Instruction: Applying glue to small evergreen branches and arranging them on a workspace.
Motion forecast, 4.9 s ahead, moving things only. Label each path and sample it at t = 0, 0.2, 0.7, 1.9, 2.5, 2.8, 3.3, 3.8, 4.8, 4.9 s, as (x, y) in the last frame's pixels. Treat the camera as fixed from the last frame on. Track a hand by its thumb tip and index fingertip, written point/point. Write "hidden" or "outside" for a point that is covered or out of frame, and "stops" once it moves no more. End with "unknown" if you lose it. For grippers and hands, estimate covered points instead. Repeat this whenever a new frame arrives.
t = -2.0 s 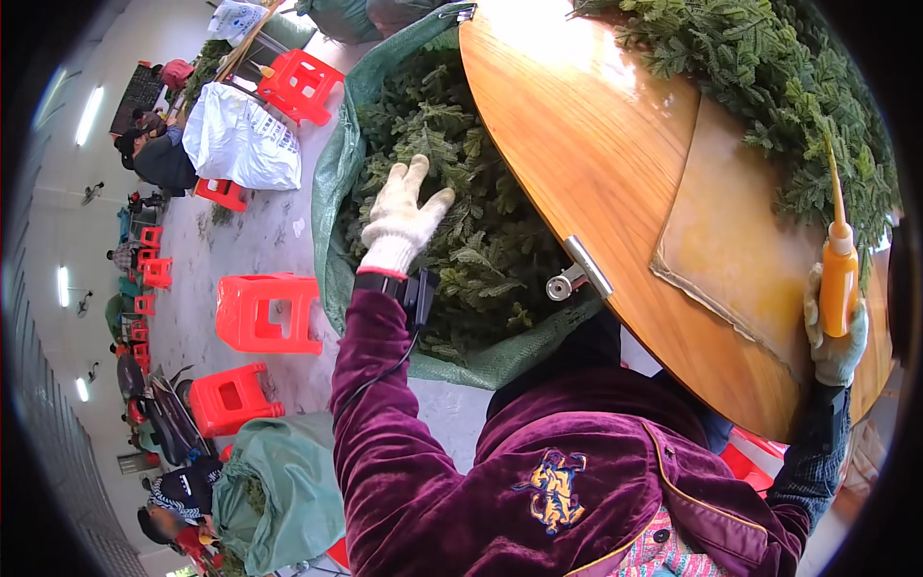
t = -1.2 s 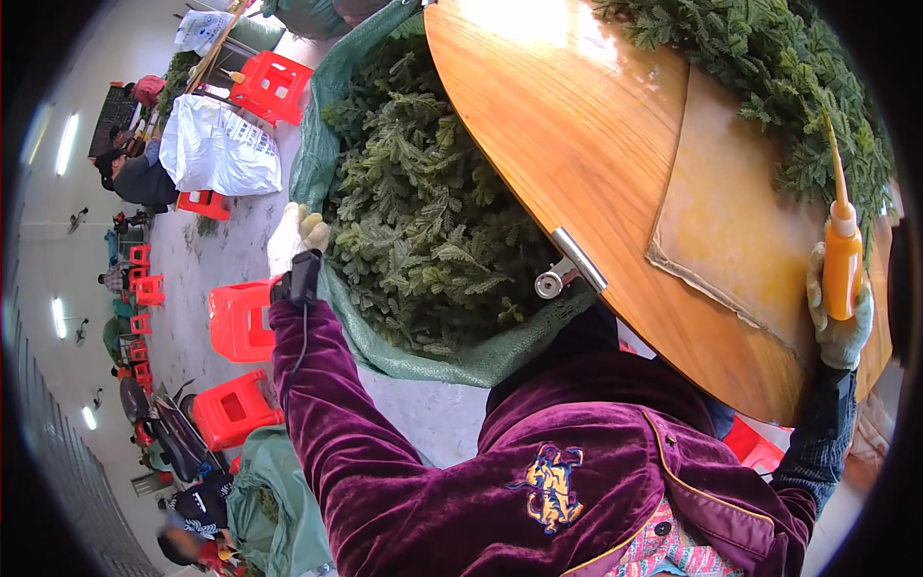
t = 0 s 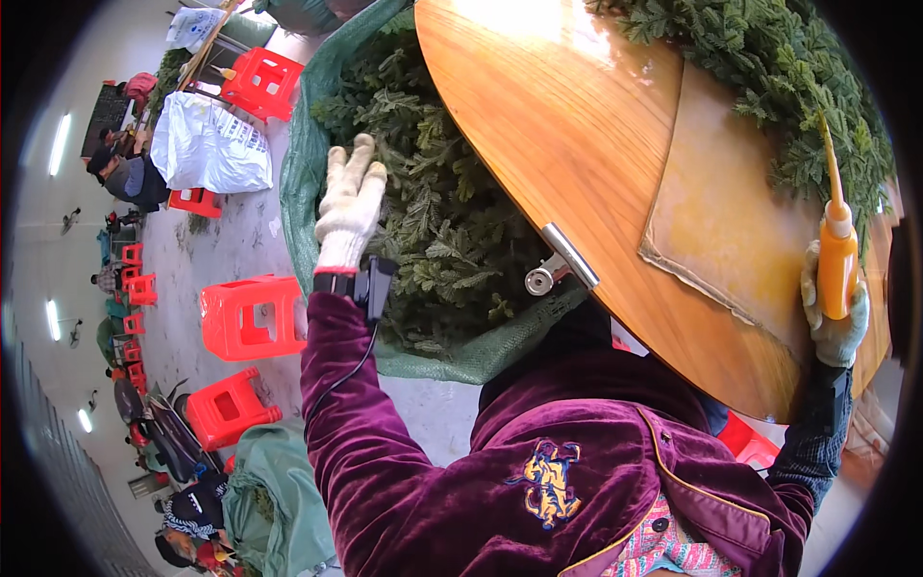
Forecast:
orange glue squeeze bottle: (836, 260) (839, 263) (848, 274) (837, 252) (877, 250) (796, 265) (813, 280) (836, 248) (839, 258) (838, 257)
bunch of evergreen branches: hidden hidden hidden hidden hidden hidden (714, 50) (690, 96) (745, 120) (715, 111)
left hand: (384, 169)/(364, 143) (463, 225)/(421, 145) (529, 253)/(508, 202) (316, 131)/(334, 119) (729, 74)/outside unknown
right hand: (862, 286)/(823, 221) (860, 286)/(826, 224) (868, 299)/(835, 241) (865, 293)/(816, 227) (885, 298)/(858, 218) (790, 327)/(788, 235) (813, 339)/(797, 236) (844, 293)/(816, 203) (857, 302)/(814, 218) (855, 302)/(813, 219)

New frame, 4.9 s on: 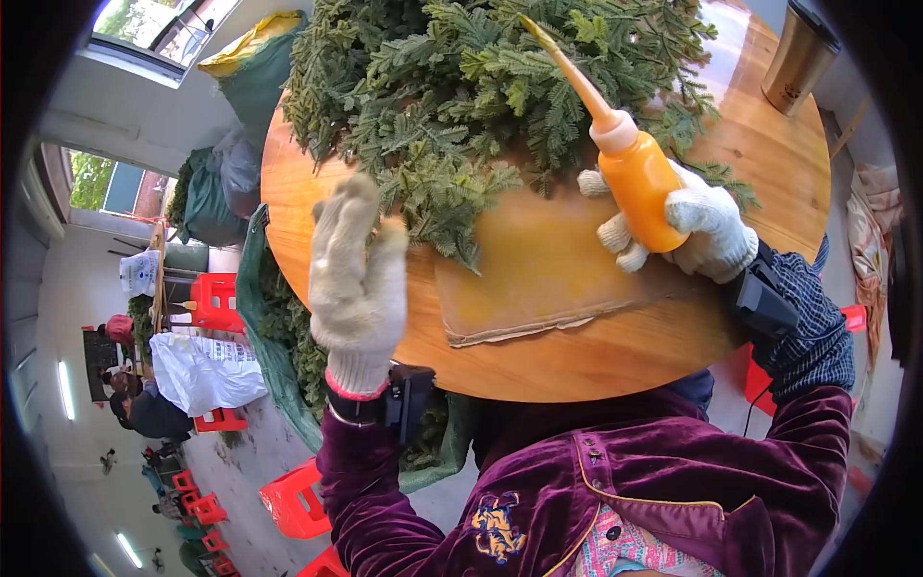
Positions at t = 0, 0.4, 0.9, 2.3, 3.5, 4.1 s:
orange glue squeeze bottle: (636, 177) (644, 175) (637, 173) (651, 127) (645, 189) (651, 185)
bunch of evergreen branches: (440, 190) (440, 190) (440, 190) (440, 190) (444, 176) (420, 151)
left hand: (396, 233)/(370, 191) (331, 264)/(309, 233) (517, 249)/(527, 190) (522, 339)/(525, 296) (391, 214)/(394, 168) (358, 181)/(346, 141)
right hand: (675, 204)/(599, 165) (679, 199)/(610, 167) (673, 188)/(601, 164) (673, 140)/(635, 120) (690, 203)/(614, 188) (694, 193)/(623, 182)

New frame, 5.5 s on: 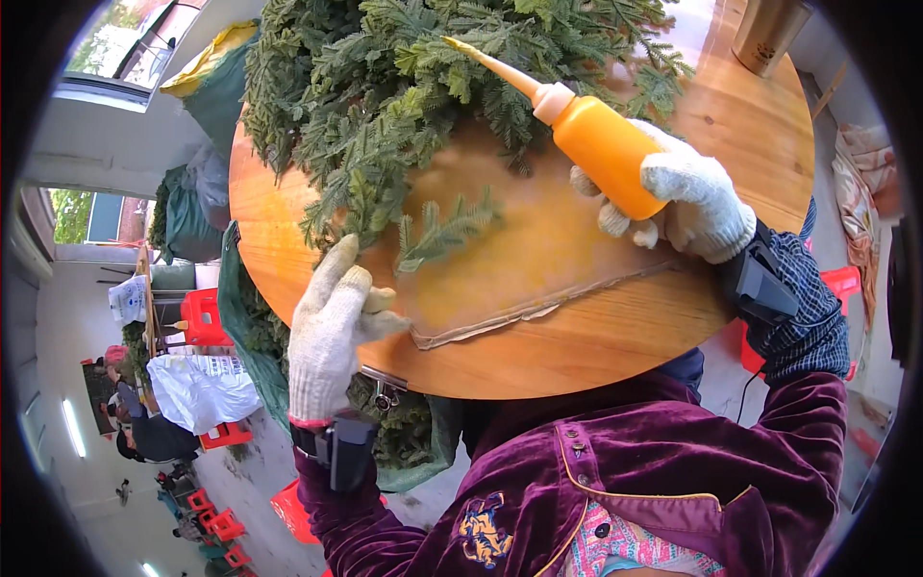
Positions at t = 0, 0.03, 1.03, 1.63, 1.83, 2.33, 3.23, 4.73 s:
orange glue squeeze bottle: (600, 147) (600, 146) (595, 140) (604, 141) (638, 154) (697, 211) (640, 289) (649, 292)
small evergreen sprig: (447, 232) (447, 232) (447, 232) (490, 253) (482, 250) (505, 294) (506, 286) (512, 284)
left hand: (359, 273)/(351, 249) (353, 271)/(342, 247) (435, 294)/(465, 214) (483, 315)/(460, 226) (481, 318)/(421, 232) (422, 302)/(457, 245) (446, 300)/(450, 216) (495, 322)/(445, 245)
right hand: (650, 161)/(580, 136) (651, 161)/(580, 137) (645, 164)/(582, 131) (660, 164)/(591, 122) (685, 188)/(622, 110) (732, 260)/(678, 163) (657, 342)/(637, 242) (697, 323)/(633, 254)

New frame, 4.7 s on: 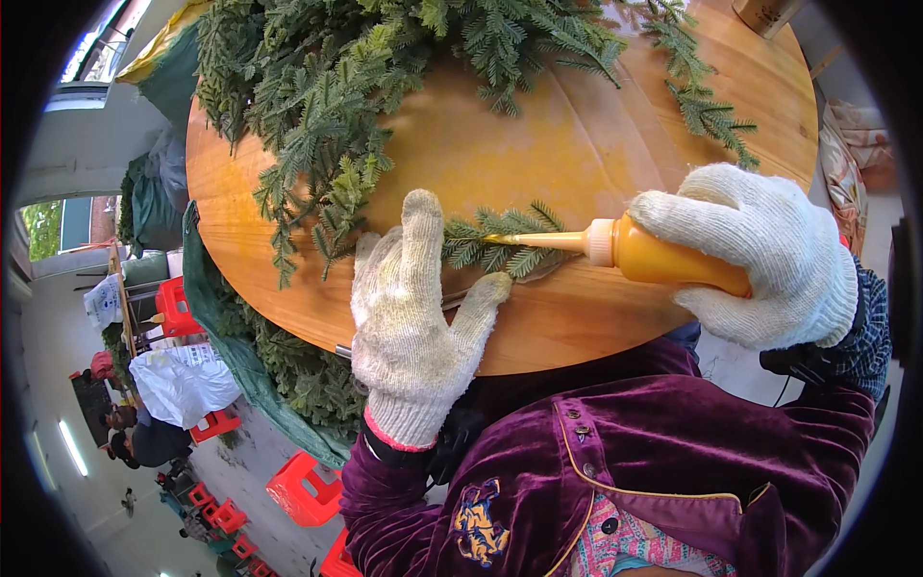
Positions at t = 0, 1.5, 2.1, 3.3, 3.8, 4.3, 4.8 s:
orange glue squeeze bottle: (663, 251) (730, 245) (757, 225) (667, 111) (657, 125) (649, 106) (635, 126)
small evergreen sprig: (502, 242) (507, 240) (530, 235) hidden hidden hidden hidden
small evergreen sprig: (281, 231) (281, 231) (281, 231) (281, 231) (266, 225) (306, 355) (459, 272)
left hand: (482, 287)/(421, 200) (459, 284)/(446, 200) (473, 229)/(471, 206) (300, 354)/(250, 335) (252, 279)/(230, 263) (293, 387)/(264, 359) (439, 309)/(364, 212)
right hand: (712, 287)/(649, 206) (756, 279)/(725, 204) (779, 252)/(765, 191) (710, 160)/(625, 98) (706, 181)/(617, 111) (709, 151)/(616, 87) (705, 168)/(605, 112)

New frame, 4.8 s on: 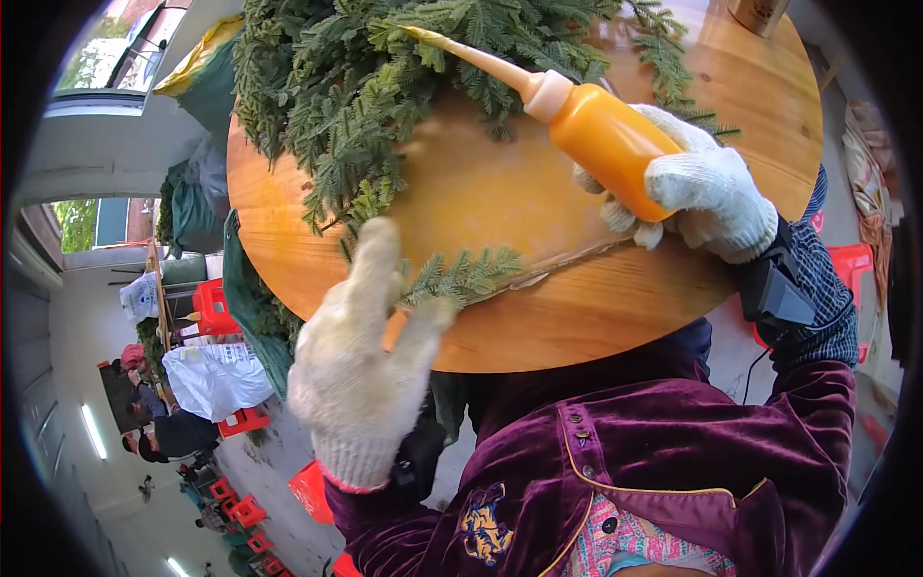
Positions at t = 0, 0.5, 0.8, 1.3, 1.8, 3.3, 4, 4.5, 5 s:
orange glue squeeze bottle: (604, 141) (603, 131) (609, 130) (605, 133) (605, 137) (609, 143) (635, 138) (632, 207) (620, 160)
small evergreen sprig: (459, 277) (469, 266) (484, 203) (465, 210) (473, 206) (473, 206) (482, 198) (472, 195) (485, 230)
left hand: (439, 307)/(376, 225) (485, 308)/(449, 235) (461, 280)/(499, 222) (490, 254)/(433, 171) (395, 269)/(417, 202) (421, 286)/(417, 241) (473, 254)/(479, 204) (503, 272)/(497, 216) (450, 271)/(418, 196)
right hand: (654, 173)/(588, 129) (646, 150)/(589, 119) (647, 154)/(592, 119) (648, 159)/(591, 121) (648, 166)/(591, 125) (645, 172)/(600, 110) (660, 172)/(626, 106) (648, 273)/(626, 157) (634, 223)/(610, 116)

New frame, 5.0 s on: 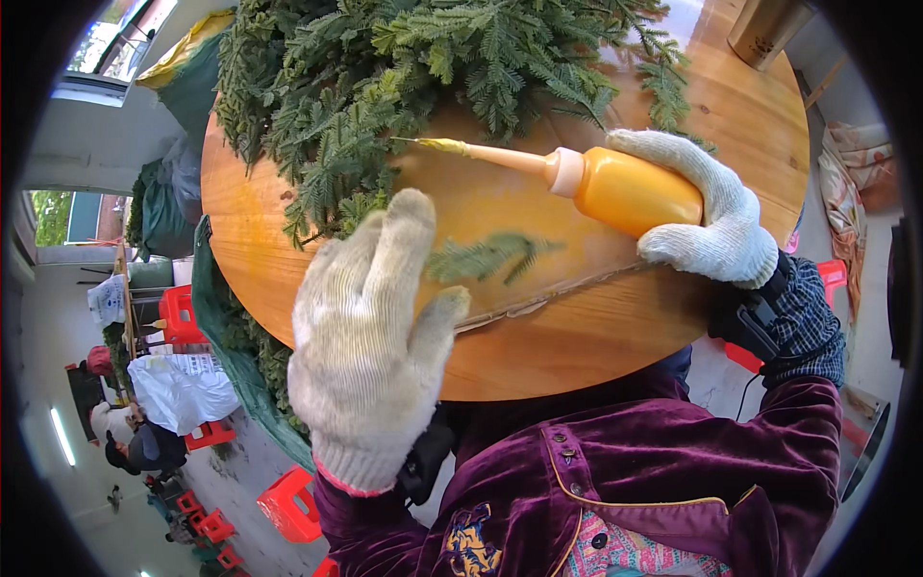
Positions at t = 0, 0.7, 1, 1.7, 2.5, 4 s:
orange glue squeeze bottle: (626, 190) (618, 237) (640, 231) (645, 181) (631, 95) (634, 73)
small evergreen sprig: (487, 257) (455, 264) (473, 261) (472, 282) stops
left hand: (449, 299)/(424, 219) (424, 297)/(386, 252) (441, 295)/(405, 240) (481, 323)/(399, 248) (462, 327)/(379, 283) unknown
right hand: (639, 254)/(616, 144) (635, 306)/(616, 183) (662, 307)/(639, 178) (668, 229)/(637, 133) (668, 111)/(629, 91) (565, 63)/(537, 62)

